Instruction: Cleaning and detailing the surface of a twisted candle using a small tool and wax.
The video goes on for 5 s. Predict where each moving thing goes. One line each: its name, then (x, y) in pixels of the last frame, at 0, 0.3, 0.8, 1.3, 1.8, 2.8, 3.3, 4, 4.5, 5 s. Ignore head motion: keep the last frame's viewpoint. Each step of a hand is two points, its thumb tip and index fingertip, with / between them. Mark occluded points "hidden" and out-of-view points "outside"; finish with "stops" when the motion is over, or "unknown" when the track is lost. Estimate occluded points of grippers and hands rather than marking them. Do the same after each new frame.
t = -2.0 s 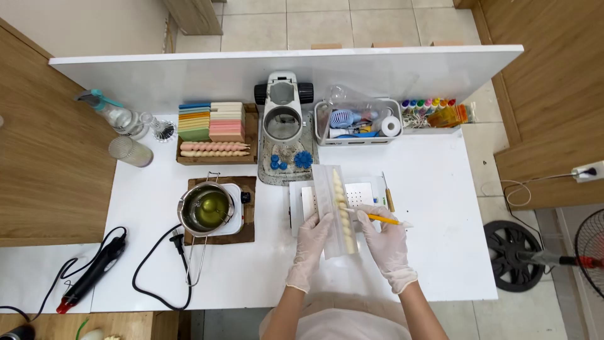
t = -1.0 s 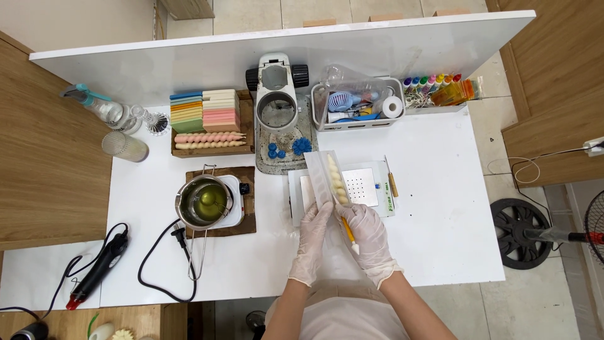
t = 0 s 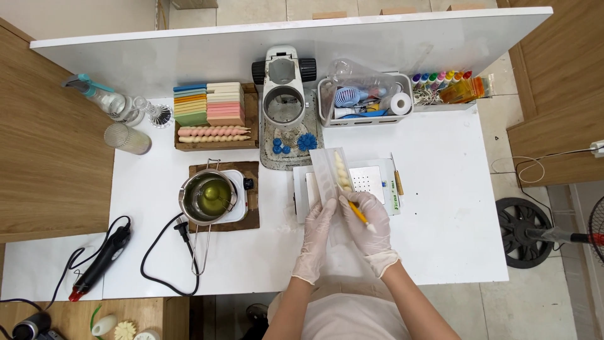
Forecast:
yellow-handled sculpting tool: (358, 212) (368, 209) (375, 209) (369, 199) (373, 200) (371, 204) (375, 201) stops
right hand: (343, 202)/(345, 195) (348, 199)/(349, 195) (354, 197)/(352, 195) (351, 192)/(352, 186) (354, 192)/(354, 187) (350, 195)/(351, 190) (351, 195)/(350, 192) (355, 193)/(354, 188) (355, 198)/(355, 193) (354, 199)/(353, 197)

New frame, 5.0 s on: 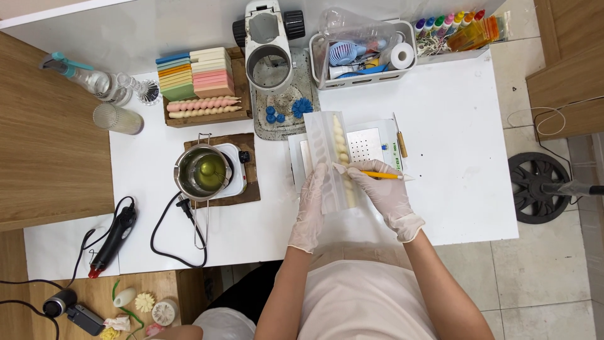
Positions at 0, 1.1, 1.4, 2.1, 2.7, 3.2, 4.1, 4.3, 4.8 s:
translucent mold with cream twisted candle: (331, 162) (334, 164) (335, 177) stops
yellow-handled sculpting tool: (377, 175) (391, 175) (323, 179) (228, 222) (228, 225) (243, 205) (247, 202) (250, 191) (256, 195)
steel melting pot with wire handle: (203, 172) (203, 172) (203, 172) (210, 189) (210, 185) (207, 186) (203, 189) stops
left hand: (320, 168)/(325, 164) (326, 187)/(313, 173) (293, 209)/(285, 196) (197, 231)/(217, 228) (207, 225)/(225, 229) stops
right hand: (351, 173)/(351, 170) (366, 174)/(361, 175) (303, 180)/(301, 178) (218, 222)/(218, 214) (226, 225)/(214, 217) (227, 204)/(228, 200) (231, 203)/(234, 204) (232, 190)/(235, 194) (241, 189)/(246, 196)

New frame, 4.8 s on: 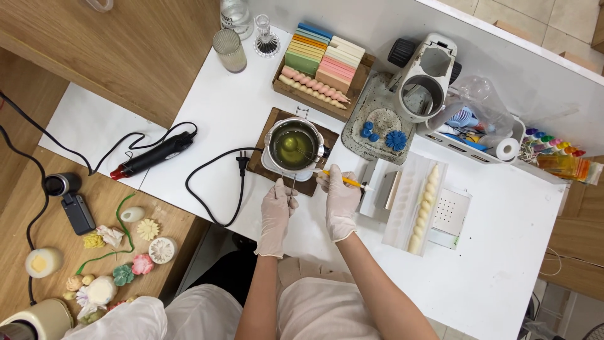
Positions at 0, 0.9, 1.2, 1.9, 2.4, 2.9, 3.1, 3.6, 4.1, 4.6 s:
yellow-handled sculpting tool: (344, 179) (467, 257) (490, 247) (462, 238) stops
steel melting pot with wire handle: (294, 146) (306, 145) (325, 145) stops
left hand: (280, 180)/(294, 194) (288, 179)/(298, 190) (317, 190)/(305, 179) (416, 212)/(406, 207) (413, 215)/(409, 208) (416, 217)/(415, 205) stops
right hand: (335, 167)/(333, 175) (460, 245)/(446, 243) (476, 235)/(470, 234) (453, 229)/(458, 229) (449, 231)/(456, 227) (450, 233)/(456, 228) (450, 235)/(457, 224) (450, 232)/(456, 224) (450, 232)/(456, 225) (450, 229)/(457, 219)

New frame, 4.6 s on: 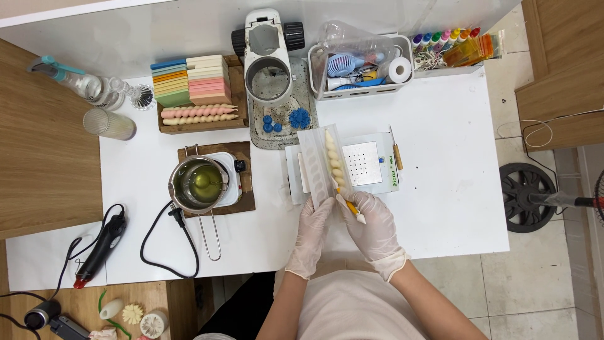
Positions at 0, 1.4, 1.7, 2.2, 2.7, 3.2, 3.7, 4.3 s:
yellow-handled sculpting tool: (351, 207) (338, 190) (337, 187) (339, 178) (364, 181) (377, 175) (389, 179) (390, 175)
left hand: (330, 201)/(328, 187) (331, 204)/(329, 188) (331, 203)/(330, 188) (332, 203)/(332, 190) (331, 201)/(329, 187) (304, 192)/(288, 179) (314, 144)/(310, 138) (313, 144)/(308, 141)
right hand: (342, 204)/(343, 192) (331, 186)/(335, 180) (330, 182)/(333, 176) (331, 176)/(335, 167) (349, 174)/(354, 168) (366, 172)/(372, 168) (378, 176)/(383, 169) (380, 172)/(385, 166)

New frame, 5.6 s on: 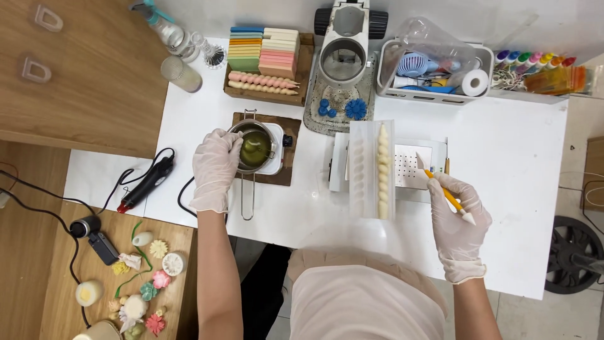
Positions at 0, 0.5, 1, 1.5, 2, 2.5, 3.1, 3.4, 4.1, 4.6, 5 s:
translucent mold with cream twisted candle: (372, 170) (372, 170) (376, 169) (375, 170) (374, 175) (374, 175) (371, 175) (370, 176) (372, 182) (373, 185) (368, 188)
yellow-handled sculpting tool: (445, 191) (423, 202) (404, 204) (391, 211) (383, 207) (380, 196) (378, 182) (380, 176) (382, 167) (383, 162) (378, 159)
left hand: (242, 141)/(238, 139) (333, 178)/(325, 182) (371, 193)/(371, 187) (380, 205)/(378, 185) (380, 205)/(378, 188) (384, 211)/(379, 186) (384, 212)/(380, 189) (385, 213)/(381, 190) (352, 194)/(349, 191) (366, 111)/(382, 125) (339, 116)/(360, 127)
right hand: (433, 185)/(440, 180) (410, 197)/(414, 190) (393, 200)/(398, 192) (386, 208)/(390, 196) (381, 201)/(386, 195) (377, 194)/(382, 186) (373, 179)/(379, 171) (374, 170)/(378, 167) (376, 166)/(380, 159) (378, 165)/(383, 156) (370, 153)/(374, 151)

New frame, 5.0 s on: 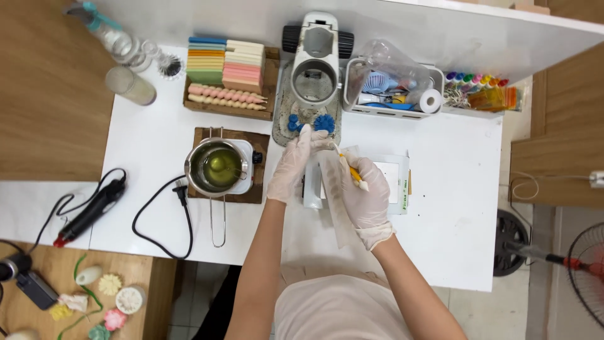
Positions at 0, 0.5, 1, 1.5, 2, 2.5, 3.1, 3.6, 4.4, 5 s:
translucent mold with cream twisted candle: (340, 196) (352, 196) (352, 196) (352, 196) (352, 196) (352, 196) (352, 196) (348, 181) (341, 188) (343, 187)
yellow-handled sculpting tool: (352, 171) (236, 180) (232, 206) (227, 209) (221, 208) (246, 199) (348, 231) (426, 206) (400, 169) (401, 177)
steel melting pot with wire handle: (214, 167) (214, 167) (218, 165) (216, 166) (219, 165) (222, 164) (220, 153) stops
left hand: (309, 127)/(330, 137) (195, 220)/(196, 212) (215, 208)/(231, 203) (216, 208)/(233, 205) (221, 208)/(237, 206) (224, 205)/(242, 203) (213, 205)/(209, 198) (330, 204)/(327, 195) (338, 189)/(351, 187) (339, 188)/(353, 186)
right hand: (344, 165)/(347, 163) (231, 184)/(234, 175) (229, 209)/(223, 196) (234, 221)/(218, 203) (240, 228)/(219, 216) (241, 201)/(242, 192) (333, 221)/(331, 217) (409, 198)/(409, 194) (385, 165)/(379, 165) (388, 174)/(383, 174)

